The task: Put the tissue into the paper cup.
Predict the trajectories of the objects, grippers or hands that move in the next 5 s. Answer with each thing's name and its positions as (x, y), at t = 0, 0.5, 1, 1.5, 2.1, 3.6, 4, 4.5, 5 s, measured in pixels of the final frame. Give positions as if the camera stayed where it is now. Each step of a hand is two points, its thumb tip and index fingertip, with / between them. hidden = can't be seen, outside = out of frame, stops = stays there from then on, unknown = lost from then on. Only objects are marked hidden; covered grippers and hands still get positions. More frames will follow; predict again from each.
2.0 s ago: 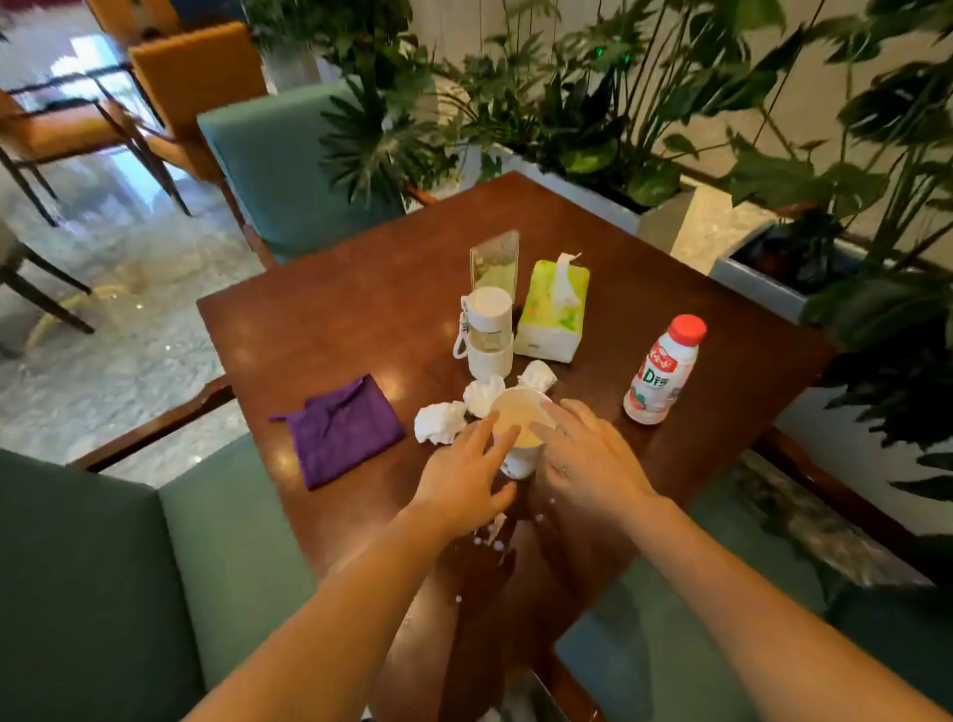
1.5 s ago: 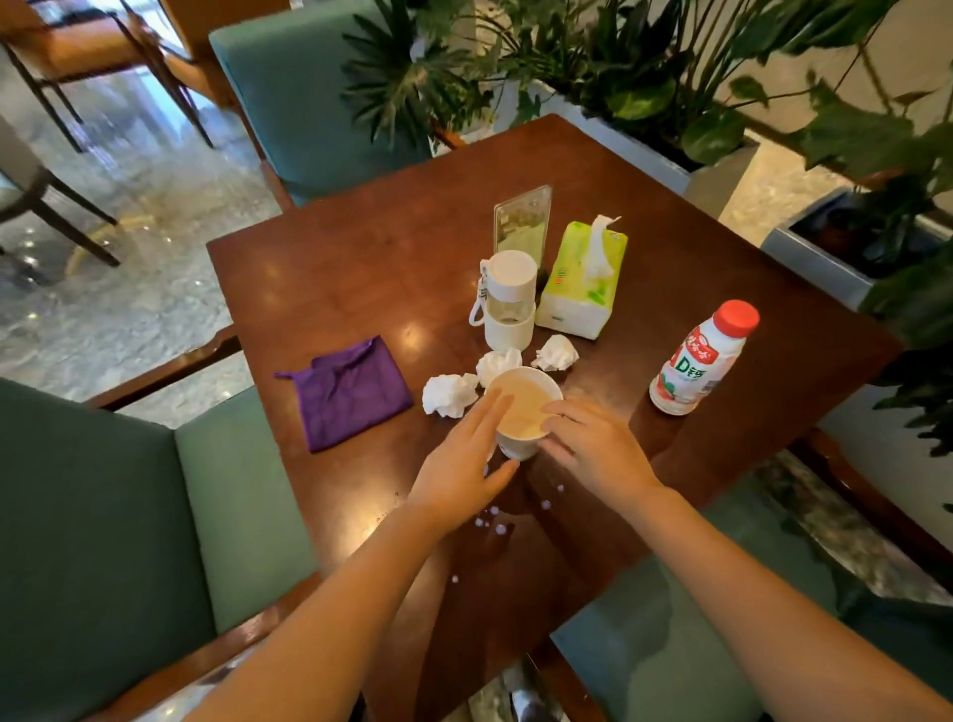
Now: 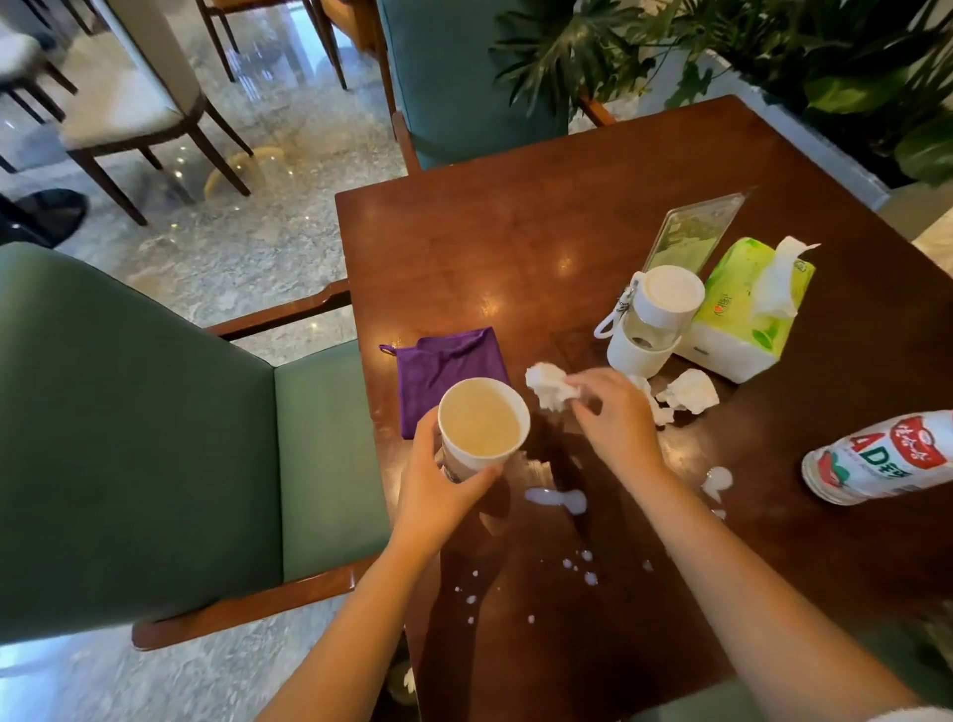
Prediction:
white paper cup: (481, 429) (552, 432) (580, 428) (565, 421) (573, 432) (607, 429) (613, 437) (654, 453) (710, 468)
crumpled white tissue: (549, 386) (570, 411) (587, 426) (571, 420) hidden hidden hidden hidden hidden
crumpled white tissue: (651, 399) (651, 399) (651, 399) (619, 407) (596, 396) (607, 427) hidden hidden hidden
crumpled white tissue: (689, 392) (689, 392) (689, 392) (689, 392) (689, 392) (682, 403) (655, 418) (666, 445) (718, 463)
left hand: (500, 466)/(456, 403) (590, 464)/(547, 390) (597, 471)/(564, 397) (586, 459)/(543, 389) (612, 458)/(574, 388) (628, 471)/(590, 394) (649, 474)/(616, 396) (688, 500)/(657, 415) (718, 518)/(700, 428)
right hand: (575, 398)/(568, 379) (592, 432)/(560, 397) (682, 426)/(671, 400) (622, 432)/(613, 395) (596, 420)/(590, 394) (690, 423)/(682, 407) (657, 460)/(643, 429) (681, 492)/(654, 450) outside

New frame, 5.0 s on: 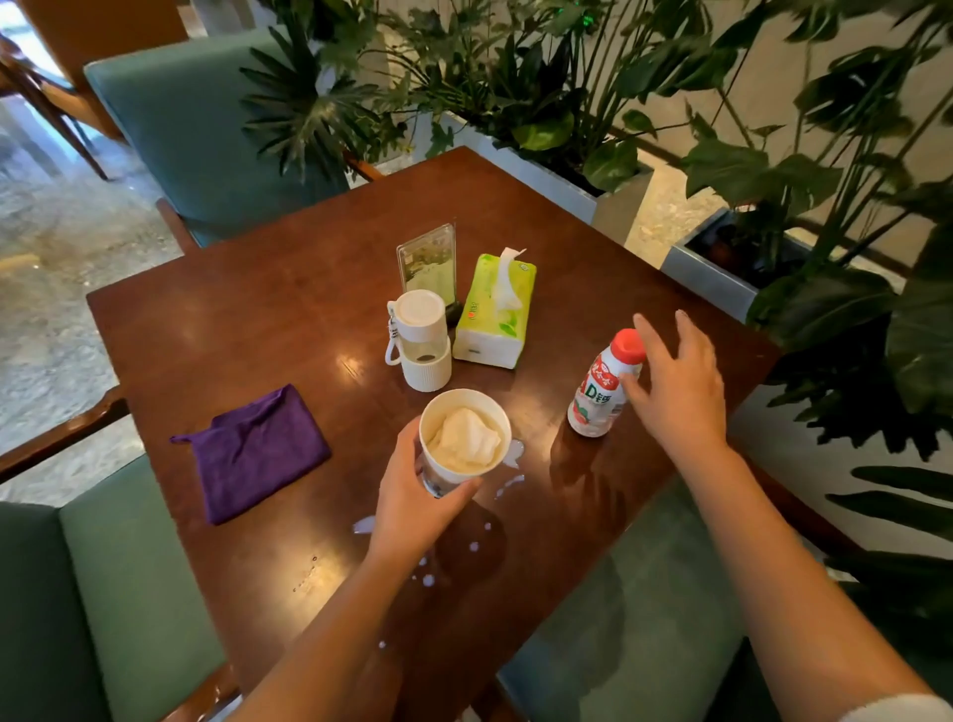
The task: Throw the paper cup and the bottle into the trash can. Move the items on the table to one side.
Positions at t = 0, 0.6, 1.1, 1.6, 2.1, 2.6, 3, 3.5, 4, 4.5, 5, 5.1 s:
white paper cup: (462, 442) (454, 439) (280, 516) outside outside outside outside outside outside hidden hidden hidden
crumpled white tissue: (466, 436) (456, 435) (287, 510) outside outside outside outside hidden hidden hidden hidden hidden
red-capped AD milk bottle: (603, 386) (587, 391) (391, 469) outside outside outside outside outside outside hidden hidden hidden
left hand: (481, 479)/(441, 413) (477, 477)/(431, 412) (323, 553)/(228, 515) outside outside outside outside outside outside (361, 579)/(331, 546) (430, 411)/(377, 381) (434, 401)/(375, 371)
right hand: (630, 380)/(643, 323) (590, 381)/(587, 340) (388, 466)/(365, 412) outside outside outside outside outside outside (445, 559)/(450, 510) (488, 371)/(498, 345) (491, 360)/(499, 329)

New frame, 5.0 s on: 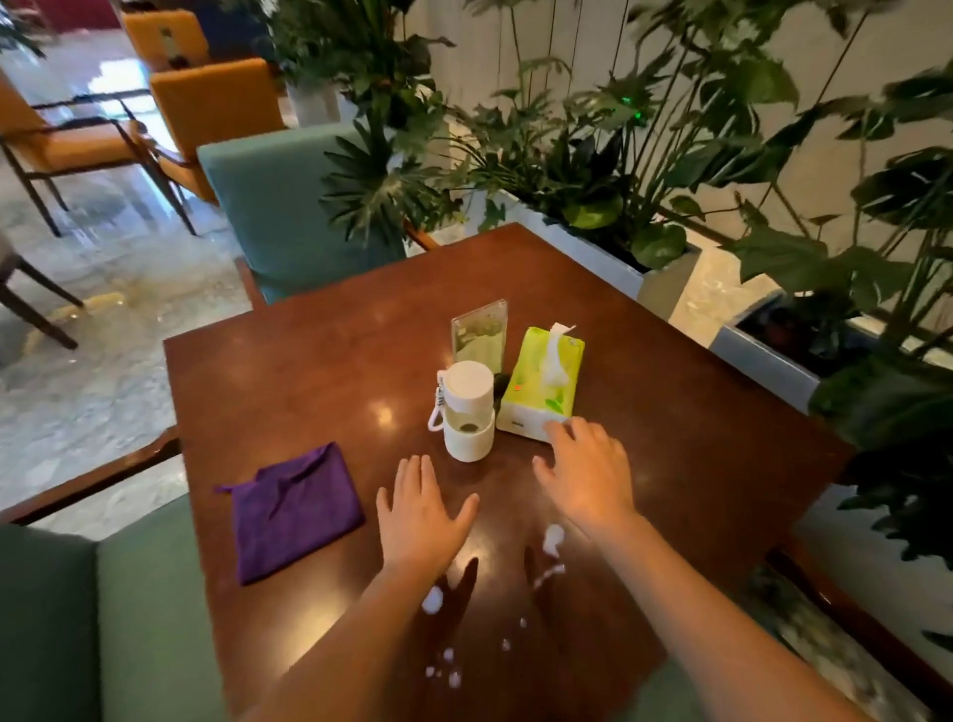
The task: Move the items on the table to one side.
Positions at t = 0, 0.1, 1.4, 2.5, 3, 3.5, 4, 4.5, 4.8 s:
green tissue pack: (542, 383) (542, 383) (543, 369) (654, 377) (667, 368) stops
clear acrylic menu stand: (479, 336) (479, 336) (479, 336) (479, 336) (479, 336) (480, 348) (545, 334) (581, 334) (581, 336)
left hand: (472, 487)/(421, 449) (476, 476)/(418, 438) (487, 467)/(414, 447) stops
right hand: (536, 451)/(546, 424) (538, 438)/(548, 406) (535, 401)/(563, 367) (659, 419)/(642, 362) (590, 369)/(612, 325) (489, 317)/(477, 304) (559, 291)/(554, 286) (600, 287)/(595, 281) (599, 304)/(599, 279)

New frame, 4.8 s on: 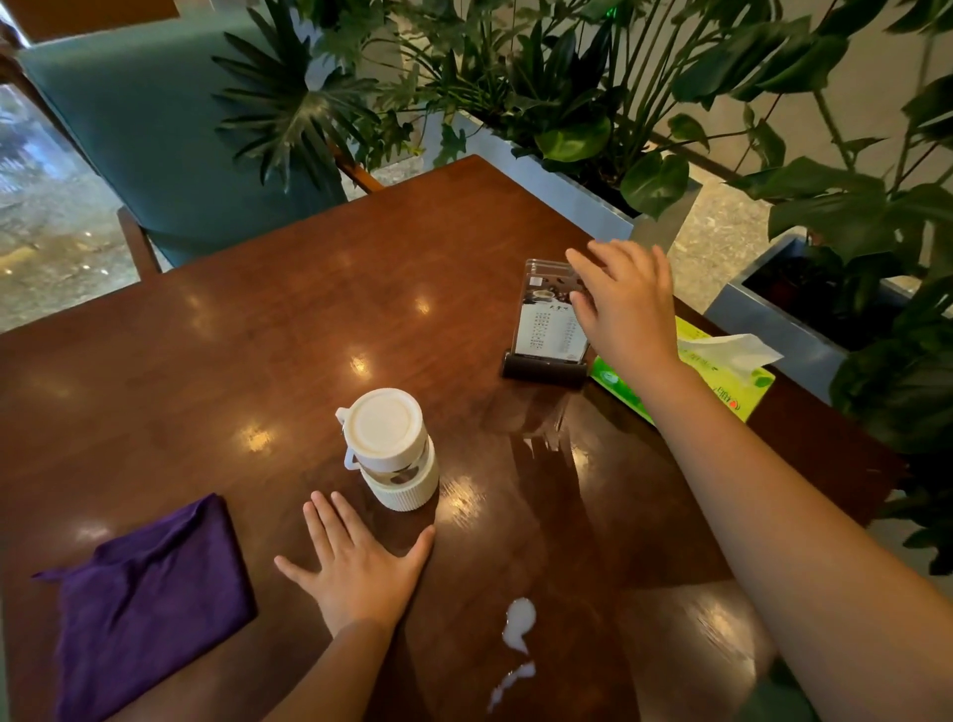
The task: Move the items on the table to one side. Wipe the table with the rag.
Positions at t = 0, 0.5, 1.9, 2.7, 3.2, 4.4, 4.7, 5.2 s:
white water bottle with strap: (392, 448) (392, 448) (589, 416) (599, 405) stops
purple rag: (149, 601) (149, 601) (149, 601) (149, 601) (149, 587) (493, 549) (534, 581) (524, 590)
left hand: (427, 519)/(329, 492) (423, 521)/(328, 493) (428, 523)/(329, 493) (172, 638)/(157, 635) (163, 617)/(152, 560) (463, 541)/(477, 504) (507, 565)/(526, 542) (497, 610)/(524, 567)
right hand: (580, 289)/(580, 249) (366, 489)/(340, 408) (581, 419)/(597, 354) (240, 616)/(239, 569) (189, 608)/(166, 555) (515, 539)/(501, 515) (557, 562)/(543, 542) (557, 621)/(545, 561)

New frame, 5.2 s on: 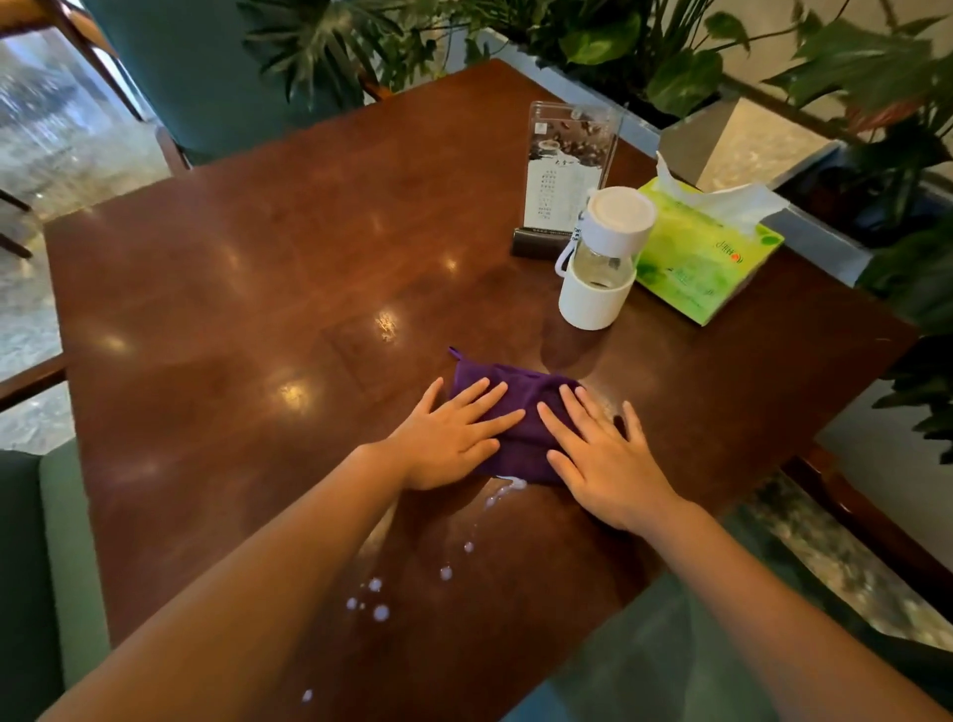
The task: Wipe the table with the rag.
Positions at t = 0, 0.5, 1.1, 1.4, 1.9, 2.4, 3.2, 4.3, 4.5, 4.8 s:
purple rag: (521, 421) (511, 424) (520, 441) (389, 532) (448, 444) (297, 667) (362, 455) (335, 532) (388, 464) (347, 589)
left hand: (496, 436)/(523, 405) (331, 436)/(332, 387) (326, 437)/(329, 388) (294, 458)/(300, 404) (280, 461)/(284, 412) (279, 461)/(284, 412) (266, 450)/(286, 411) (264, 450)/(283, 410) (263, 450)/(283, 411) (243, 468)/(258, 424)
right hand: (550, 446)/(543, 400) (492, 446)/(469, 397) (487, 438)/(500, 400) (359, 547)/(379, 491) (395, 458)/(425, 405) (266, 708)/(259, 634) (324, 479)/(336, 421) (331, 542)/(300, 515) (370, 483)/(357, 433) (316, 632)/(313, 553)

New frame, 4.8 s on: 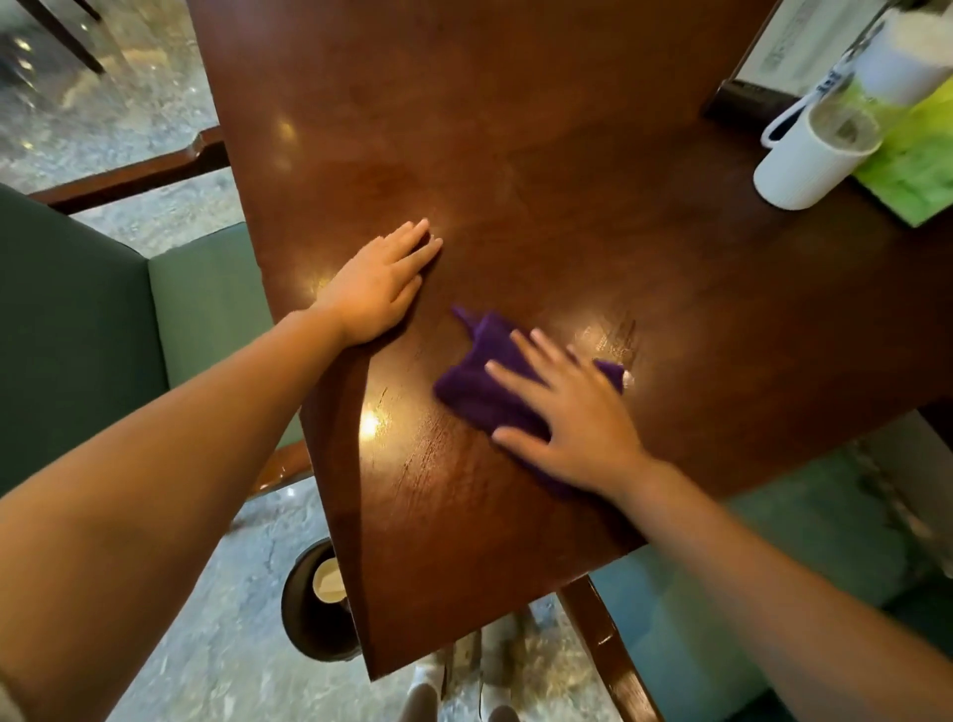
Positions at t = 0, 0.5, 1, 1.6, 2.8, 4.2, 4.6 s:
purple rag: (521, 399) (538, 511) (448, 409) (475, 558) (518, 628) (289, 105) (327, 182)
left hand: (416, 272)/(433, 232) (387, 317)/(395, 274) (375, 314)/(393, 276) (413, 439)/(401, 379) (478, 632)/(491, 597) (260, 121)/(272, 109) (317, 214)/(317, 193)
right hand: (495, 427)/(491, 359) (521, 506)/(530, 433) (415, 436)/(420, 361) (478, 551)/(438, 492) (539, 625)/(509, 585) (320, 94)/(304, 91) (365, 192)/(351, 185)

